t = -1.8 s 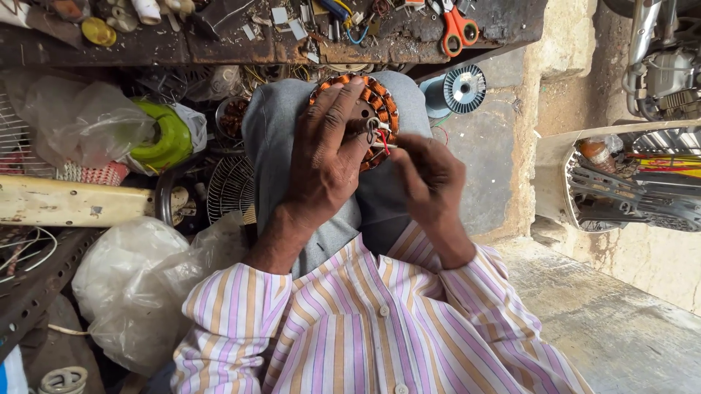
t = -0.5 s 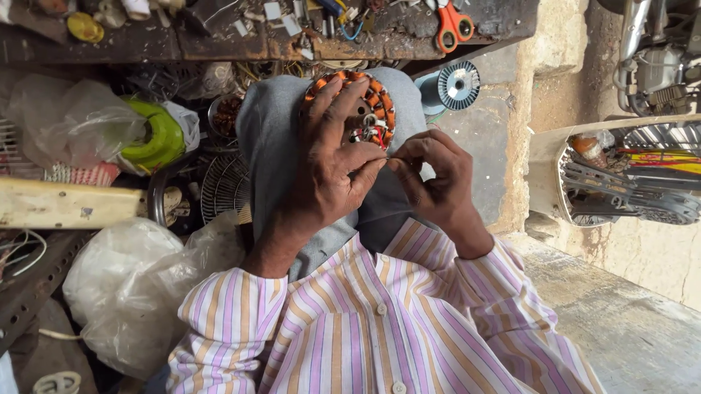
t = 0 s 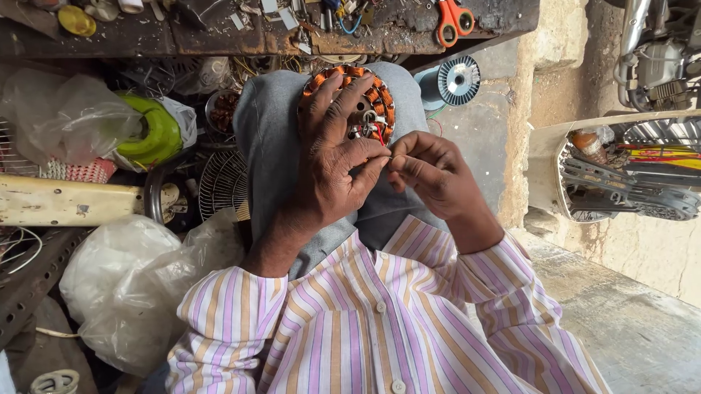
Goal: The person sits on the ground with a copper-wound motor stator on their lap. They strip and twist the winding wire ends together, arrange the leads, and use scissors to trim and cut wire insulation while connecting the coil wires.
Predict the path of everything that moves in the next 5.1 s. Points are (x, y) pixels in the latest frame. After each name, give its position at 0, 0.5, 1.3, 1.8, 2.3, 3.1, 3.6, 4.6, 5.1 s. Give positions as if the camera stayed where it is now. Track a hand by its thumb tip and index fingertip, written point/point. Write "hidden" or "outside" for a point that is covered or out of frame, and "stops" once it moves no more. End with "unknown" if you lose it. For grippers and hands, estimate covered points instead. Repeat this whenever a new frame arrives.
left hand: (389, 160)/(379, 157) (371, 144)/(366, 134) (387, 150)/(378, 153) (393, 155)/(389, 138) (385, 144)/(386, 133) (389, 140)/(385, 139) (383, 137)/(378, 142) (387, 141)/(384, 142) (383, 143)/(377, 154)
right hand: (401, 160)/(396, 161) (375, 164)/(386, 148) (395, 150)/(402, 151) (408, 138)/(410, 140) (406, 142)/(411, 142) (409, 133)/(409, 136) (400, 145)/(399, 133) (403, 142)/(405, 127) (408, 134)/(404, 140)

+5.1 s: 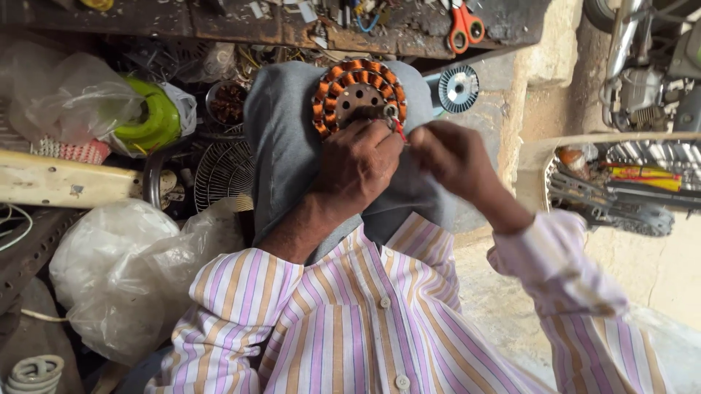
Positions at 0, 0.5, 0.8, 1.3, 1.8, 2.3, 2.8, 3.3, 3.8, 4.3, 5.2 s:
copper-wound motor stator: (359, 104) (359, 101) (359, 99) (360, 101) (359, 100) (361, 98) (360, 98) (359, 99) (361, 97) (360, 97) (363, 85)
orange-handled scissors: (462, 20) (462, 20) (462, 20) (462, 20) (462, 20) (462, 20) (462, 20) (462, 20) (462, 20) (462, 20) (468, 42)
left hand: (393, 143)/(387, 154) (394, 141)/(390, 146) (393, 141)/(394, 143) (392, 143)/(391, 146) (391, 144)/(391, 146) (391, 144)/(390, 149) (394, 143)/(389, 150) (388, 145)/(388, 149) (394, 141)/(401, 134) (401, 144)/(399, 141) (388, 142)/(389, 138)
right hand: (416, 137)/(411, 143) (416, 140)/(417, 155) (413, 152)/(408, 137) (409, 145)/(405, 140) (409, 147)/(408, 141) (405, 144)/(416, 133) (414, 147)/(418, 126) (407, 147)/(415, 129) (413, 151)/(417, 132) (461, 100)/(462, 94) unknown

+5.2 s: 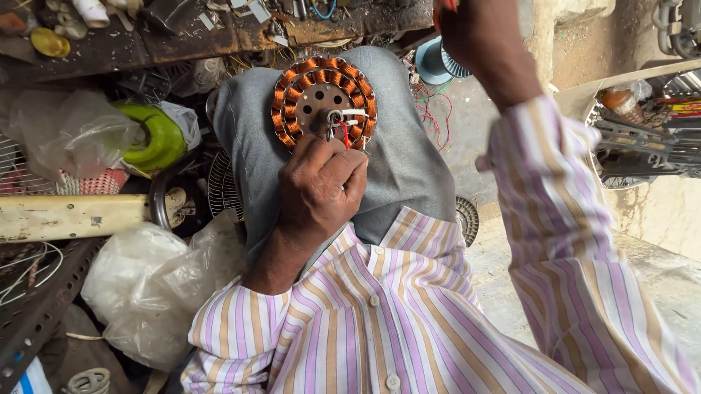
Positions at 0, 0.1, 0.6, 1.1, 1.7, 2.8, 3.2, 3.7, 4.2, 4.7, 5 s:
copper-wound motor stator: (324, 106) (322, 106) (321, 111) (324, 109) (297, 128) (297, 128) (311, 126) stops
orange-handled scissors: (437, 34) (439, 36) (403, 191) (398, 180) (432, 63) (399, 7) stops
left hand: (361, 158)/(359, 156) (360, 156)/(358, 153) (356, 151)/(352, 143) (358, 152)/(353, 143) (191, 133)/(190, 127) (219, 151)/(223, 149) (329, 176)/(337, 152) (334, 174)/(337, 158) (325, 168)/(330, 157) (326, 166)/(333, 155) (326, 164)/(332, 151)

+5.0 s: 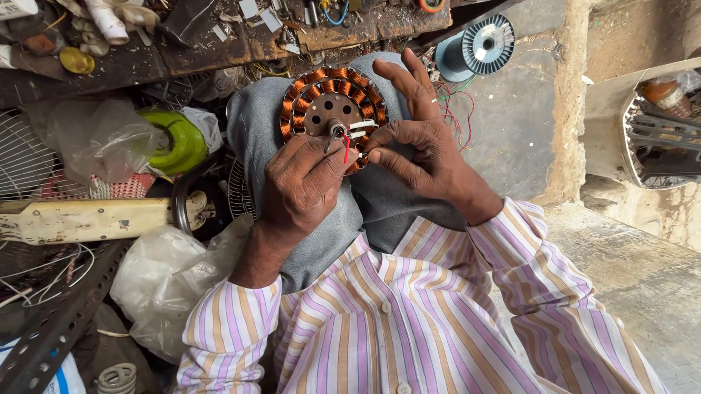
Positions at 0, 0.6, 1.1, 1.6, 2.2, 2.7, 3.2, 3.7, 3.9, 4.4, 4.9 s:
left hand: (345, 158)/(350, 145) (352, 158)/(357, 145) (354, 158)/(356, 145) (340, 155)/(340, 143) (307, 154)/(306, 138) (314, 153)/(311, 139) (342, 158)/(350, 142) (346, 166)/(367, 146) (340, 159)/(359, 139) (354, 148)/(347, 123) (357, 139)/(348, 117)
right hand: (369, 164)/(368, 150) (370, 157)/(372, 152) (370, 158)/(369, 146) (348, 168)/(346, 144) (367, 161)/(366, 99) (351, 171)/(350, 136) (370, 162)/(363, 149) (382, 146)/(371, 137) (371, 147)/(362, 139) (356, 135)/(359, 123) (375, 154)/(376, 117)

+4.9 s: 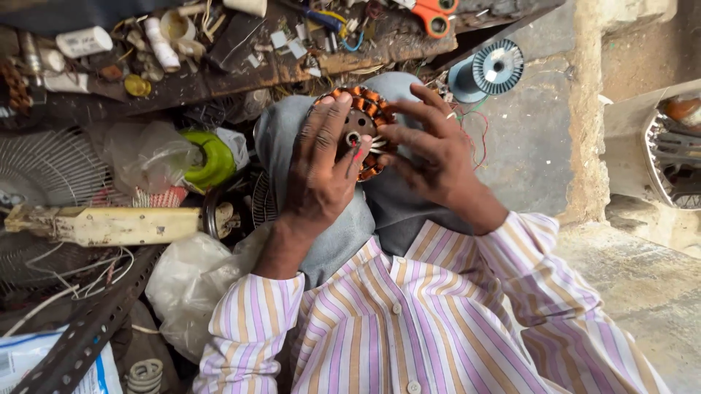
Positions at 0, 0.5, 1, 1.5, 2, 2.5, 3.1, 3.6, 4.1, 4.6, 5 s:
copper-wound motor stator: (353, 134) (348, 131) (347, 127) (346, 122) (346, 122) (340, 128) (336, 128) (334, 130) (336, 130) (344, 127) (344, 127)
orange-handled scissors: (426, 11) (426, 11) (426, 11) (426, 11) (426, 11) (408, 10) (403, 187) (375, 191) (371, 173) (418, 166) (420, 196)
left hand: (365, 145)/(356, 124) (365, 140)/(359, 127) (357, 133)/(352, 113) (360, 150)/(348, 124) (336, 127)/(338, 113) (343, 119)/(339, 103) (346, 121)/(342, 105) (346, 125)/(343, 104) (349, 150)/(353, 129) (323, 149)/(293, 98) (234, 162)/(227, 149)
right hand: (382, 158)/(381, 124) (381, 151)/(378, 135) (375, 157)/(371, 143) (358, 169)/(355, 153) (389, 124)/(390, 109) (411, 46)/(408, 0) (427, 203)/(396, 162) (396, 231)/(366, 170) (386, 211)/(362, 156) (429, 210)/(400, 159) (420, 231)/(412, 182)

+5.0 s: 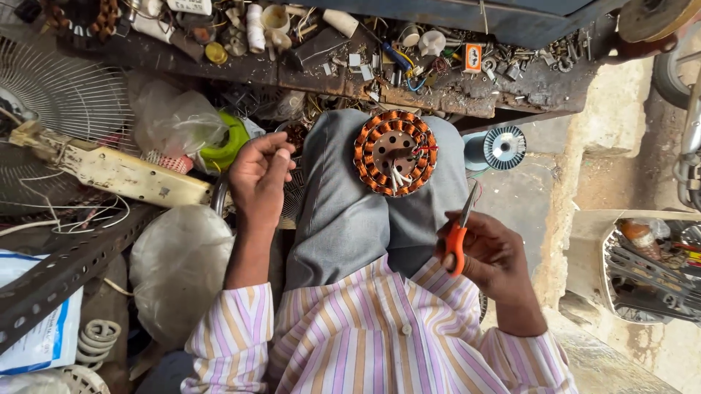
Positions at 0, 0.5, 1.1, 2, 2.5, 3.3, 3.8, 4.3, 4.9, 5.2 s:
orange-handled scissors: (459, 231) (435, 240) (411, 253) stops
left hand: (287, 151)/(284, 137) (350, 55)/(350, 51) (396, 221)/(396, 209) (399, 226)/(390, 214) (408, 236)/(416, 218) (395, 185)/(391, 152) (393, 179)/(394, 150) (397, 179)/(396, 150) (356, 162)/(350, 142) (346, 169)/(341, 149)
right hand: (448, 263)/(450, 217) (431, 256)/(444, 215) (409, 231)/(408, 212) (408, 239)/(405, 231) (421, 224)/(418, 207) (441, 98)/(445, 94) (412, 192)/(407, 170) (413, 187)/(412, 168) (452, 90)/(450, 79) (434, 77)/(436, 64)

